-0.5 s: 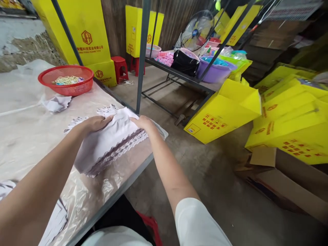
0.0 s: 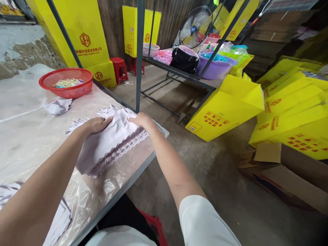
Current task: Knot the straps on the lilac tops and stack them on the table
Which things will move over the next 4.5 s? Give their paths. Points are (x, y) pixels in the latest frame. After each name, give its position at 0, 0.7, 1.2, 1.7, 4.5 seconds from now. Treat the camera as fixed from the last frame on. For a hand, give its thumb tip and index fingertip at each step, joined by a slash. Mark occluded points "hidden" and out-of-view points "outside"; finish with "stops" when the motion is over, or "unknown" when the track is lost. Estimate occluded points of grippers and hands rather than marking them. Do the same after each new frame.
lilac scalloped top: (56, 220) (56, 220) (56, 220) (56, 220) outside
left hand: (114, 117)/(105, 127) (114, 117)/(106, 128) (115, 122)/(111, 117) (35, 176)/(40, 162) unknown
right hand: (125, 120)/(134, 117) (132, 119)/(142, 115) (121, 113)/(121, 114) (97, 141)/(100, 134) outside/(45, 242)

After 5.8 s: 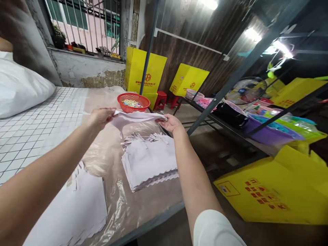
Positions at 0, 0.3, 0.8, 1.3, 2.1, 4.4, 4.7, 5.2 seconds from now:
lilac scalloped top: (137, 119) (156, 139) (158, 156) (156, 156) (156, 156) (156, 156) hidden hidden
lilac scalloped top: (74, 208) (74, 208) (74, 208) (74, 208) (10, 238) (156, 135) (157, 153) (157, 158)
left hand: (116, 110)/(115, 107) (137, 141)/(134, 140) (141, 174)/(137, 175) (138, 169)/(137, 163) outside (130, 133)/(128, 133) (140, 164)/(132, 166) (126, 181)/(121, 186)
right hand: (162, 116)/(160, 114) (179, 129)/(180, 128) (186, 153)/(191, 158) (181, 151)/(183, 148) (94, 205)/(104, 201) (178, 127)/(177, 128) (180, 147)/(184, 151) (184, 157)/(189, 161)

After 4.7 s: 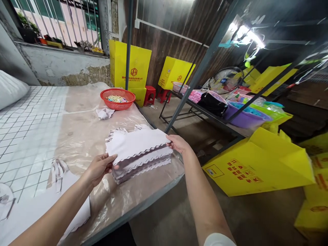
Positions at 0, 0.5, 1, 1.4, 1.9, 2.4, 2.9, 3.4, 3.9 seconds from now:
lilac scalloped top: (138, 143) (139, 148) (133, 148) (133, 148) (133, 148) (133, 148) (133, 148) hidden hidden
lilac scalloped top: (44, 208) (44, 208) (11, 231) (6, 229) (15, 227) (56, 141) (128, 120) (139, 143) (137, 148)
left hand: (122, 155)/(114, 158) (108, 173)/(104, 178) outside outside outside outside (108, 116)/(106, 113) (119, 159)/(116, 157) (120, 168)/(117, 167)
right hand: (163, 137)/(167, 139) (166, 145)/(171, 148) (82, 201)/(91, 201) (81, 201)/(92, 202) (77, 202)/(90, 203) (116, 113)/(118, 114) (148, 110)/(148, 113) (163, 135)/(169, 138) (168, 142)/(171, 144)

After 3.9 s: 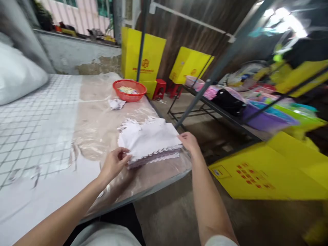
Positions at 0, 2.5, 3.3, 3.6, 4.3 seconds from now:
stack of lilac tops: (153, 156) (153, 156) (153, 156) (152, 144) (153, 145)
lilac scalloped top: (49, 195) (152, 126) (151, 138) stops
right hand: (181, 136)/(184, 138) (179, 119)/(185, 121) (172, 124)/(174, 125) (172, 129)/(172, 136) (170, 131)/(170, 138)

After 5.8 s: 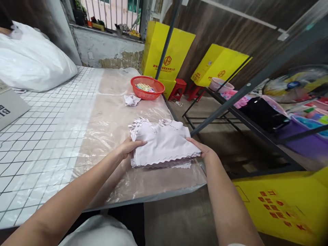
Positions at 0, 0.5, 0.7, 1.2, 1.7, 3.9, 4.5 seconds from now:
stack of lilac tops: (163, 145) (161, 145) (161, 144) (163, 135) (156, 92) (154, 108) (154, 108)
lilac scalloped top: (163, 141) (162, 141) (161, 141) (163, 131) (157, 88) (153, 103) (153, 103)
left hand: (148, 142)/(143, 136) (147, 138)/(142, 136) (146, 134)/(142, 135) (146, 126)/(144, 125) (140, 81)/(140, 82) (135, 100)/(132, 92) (38, 186)/(43, 170)
right hand: (184, 138)/(182, 144) (183, 138)/(179, 143) (184, 137)/(179, 142) (184, 128)/(180, 131) (176, 88)/(173, 90) unknown

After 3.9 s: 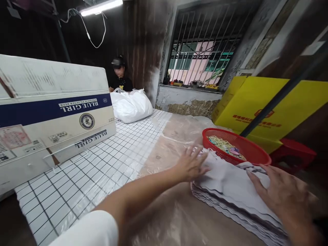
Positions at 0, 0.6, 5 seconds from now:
left hand: (209, 170)/(205, 155) (72, 219)/(86, 200) unknown

